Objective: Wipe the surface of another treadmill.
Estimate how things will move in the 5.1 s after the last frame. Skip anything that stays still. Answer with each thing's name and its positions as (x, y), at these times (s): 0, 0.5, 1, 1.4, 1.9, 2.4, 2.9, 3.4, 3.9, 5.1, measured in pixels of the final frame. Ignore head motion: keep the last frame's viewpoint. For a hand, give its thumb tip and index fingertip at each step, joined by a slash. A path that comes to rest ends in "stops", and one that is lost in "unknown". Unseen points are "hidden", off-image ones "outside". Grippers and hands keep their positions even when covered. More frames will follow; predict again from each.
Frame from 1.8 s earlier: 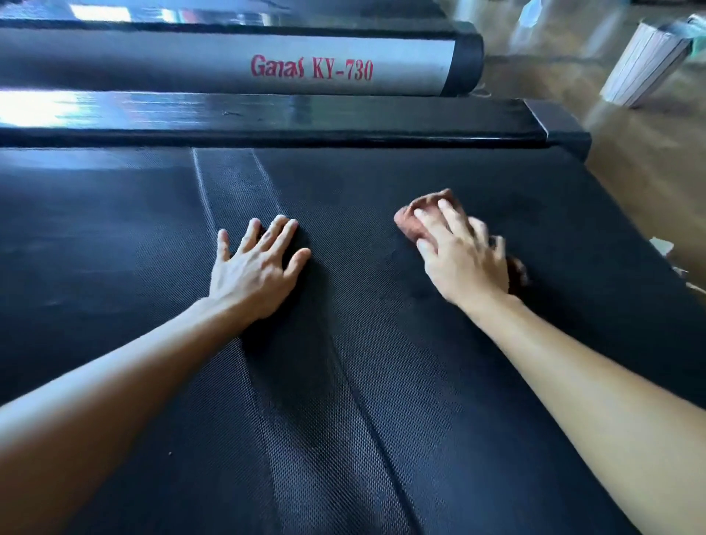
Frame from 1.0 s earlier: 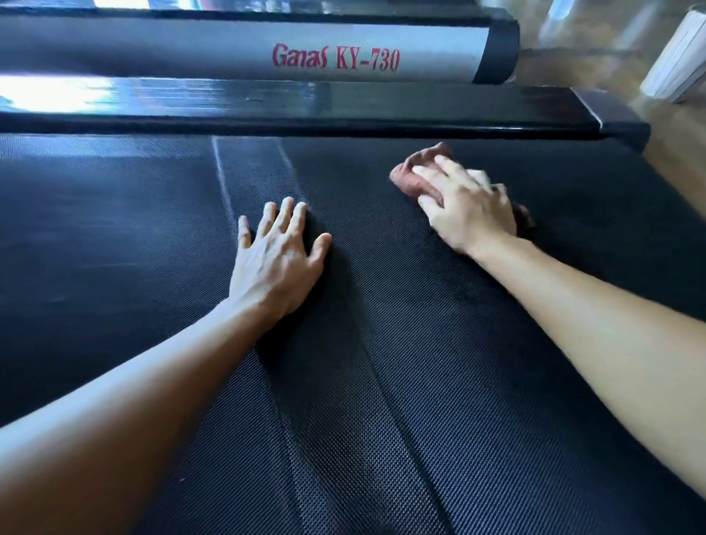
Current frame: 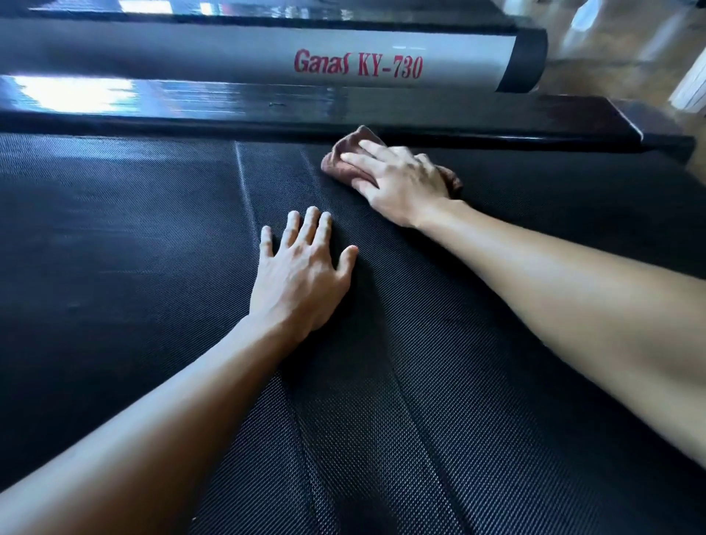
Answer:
reddish-brown cleaning cloth: (364, 162) (515, 156) (489, 234) (545, 371) (705, 468) outside outside outside outside (658, 331)
left hand: (352, 245)/(323, 205) (353, 245)/(327, 205) (354, 245)/(327, 206) (353, 247)/(325, 210) (511, 420)/(493, 352) (591, 435)/(580, 377) (596, 440)/(574, 374) (595, 439)/(572, 375) (593, 437)/(572, 376) (475, 268)/(452, 228)
right hand: (354, 181)/(347, 158) (492, 169)/(497, 146) (478, 261)/(467, 223) (543, 422)/(514, 360) (670, 529)/(646, 442) outside outside outside outside (625, 364)/(604, 311)

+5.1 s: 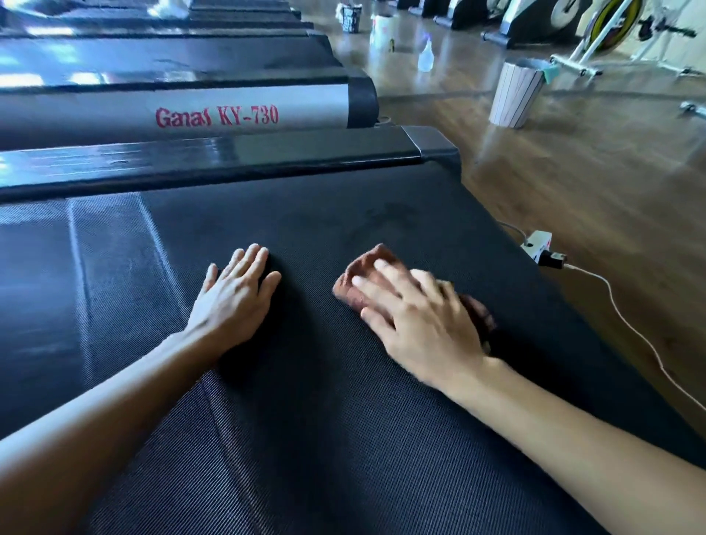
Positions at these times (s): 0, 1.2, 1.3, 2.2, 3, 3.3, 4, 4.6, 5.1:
reddish-brown cleaning cloth: (386, 287) (298, 199) (321, 181) (309, 200) (361, 261) (429, 314) (501, 376) (484, 307) (427, 263)
left hand: (275, 270)/(261, 242) (266, 247)/(247, 218) (265, 247)/(247, 218) (266, 246)/(247, 218) (264, 247)/(243, 220) (272, 265)/(251, 241) (400, 323)/(367, 278) (382, 293)/(365, 260) (323, 240)/(311, 214)
right hand: (367, 315)/(357, 281) (296, 206)/(290, 187) (310, 192)/(309, 174) (303, 215)/(297, 190) (367, 289)/(355, 257) (425, 350)/(407, 309) (508, 399)/(483, 347) (471, 343)/(458, 305) (419, 280)/(409, 248)

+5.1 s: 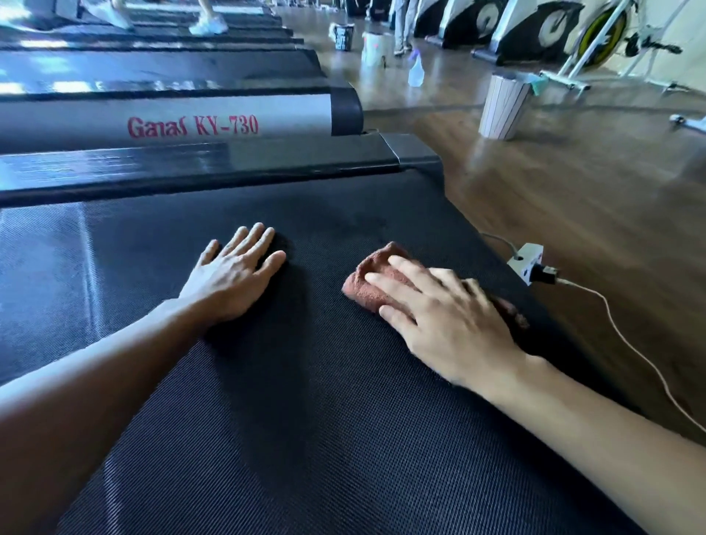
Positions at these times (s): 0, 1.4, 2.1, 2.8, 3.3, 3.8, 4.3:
reddish-brown cleaning cloth: (395, 281) (348, 197) (480, 350) (562, 446) (563, 344) (480, 276) (429, 215)
left hand: (281, 254)/(271, 226) (281, 252)/(271, 223) (295, 264)/(276, 243) (385, 327)/(361, 282) (372, 298)/(349, 261) (331, 259)/(314, 234) (334, 258)/(315, 229)
right hand: (385, 301)/(374, 264) (336, 213)/(331, 189) (462, 416)/(440, 359) (557, 511)/(525, 431) (536, 375)/(518, 324) (471, 296)/(454, 261) (404, 234)/(395, 207)

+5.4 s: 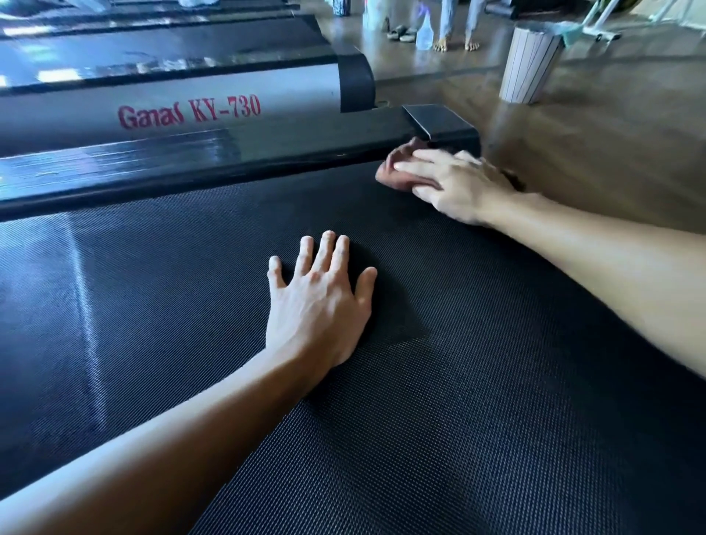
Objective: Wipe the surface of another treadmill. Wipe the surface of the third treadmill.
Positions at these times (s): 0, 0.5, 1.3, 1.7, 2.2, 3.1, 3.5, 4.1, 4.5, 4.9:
reddish-brown cleaning cloth: (417, 169) (501, 257) outside outside outside outside hidden hidden hidden hidden
left hand: (370, 267)/(342, 229) (370, 267)/(342, 237) outside/(292, 460) outside outside outside unknown
right hand: (419, 184)/(404, 162) (487, 304)/(465, 265) outside/(601, 513) outside/(418, 530) outside outside unknown

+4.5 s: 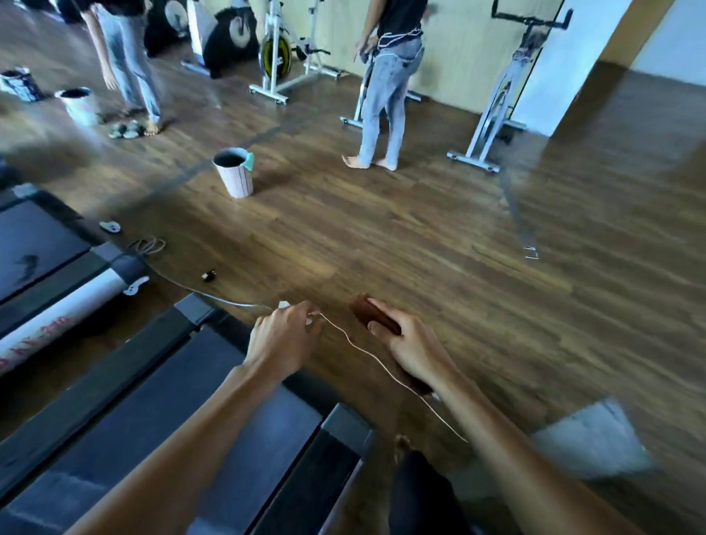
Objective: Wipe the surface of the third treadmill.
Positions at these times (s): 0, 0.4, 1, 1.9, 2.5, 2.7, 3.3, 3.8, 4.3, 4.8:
reddish-brown cleaning cloth: (382, 325) (407, 210) (342, 146) (173, 85) (49, 97) (14, 104) outside outside outside outside
left hand: (323, 308)/(323, 307) (362, 212)/(361, 213) (295, 153)/(294, 158) (161, 111)/(158, 117) (31, 118)/(28, 126) outside outside outside outside outside
right hand: (371, 316)/(370, 289) (399, 209)/(392, 195) (335, 145)/(326, 137) (169, 83)/(157, 81) (43, 94)/(30, 96) (6, 101)/outside outside outside outside outside

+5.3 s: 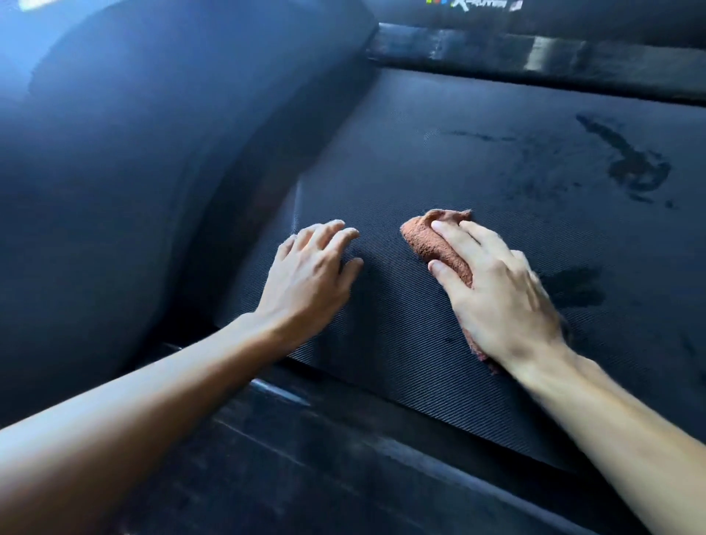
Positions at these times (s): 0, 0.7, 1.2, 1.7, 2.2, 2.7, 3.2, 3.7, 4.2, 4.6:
reddish-brown cleaning cloth: (446, 260) (342, 249) (347, 272) (283, 268) (258, 243) (266, 209) (320, 121) (357, 76) (375, 81) (377, 82)
left hand: (360, 260)/(352, 233) (283, 247)/(282, 218) (371, 272)/(329, 223) (305, 282)/(291, 227) (274, 257)/(261, 209) (285, 216)/(272, 174) (330, 126)/(323, 95) (364, 81)/(360, 57) (379, 87)/(382, 55) (381, 87)/(383, 57)
right hand: (435, 260)/(440, 215) (309, 262)/(320, 222) (422, 275)/(434, 243) (420, 315)/(438, 277) (421, 315)/(438, 278) (422, 305)/(434, 279) (412, 156)/(418, 141) (409, 150)/(415, 134) stops

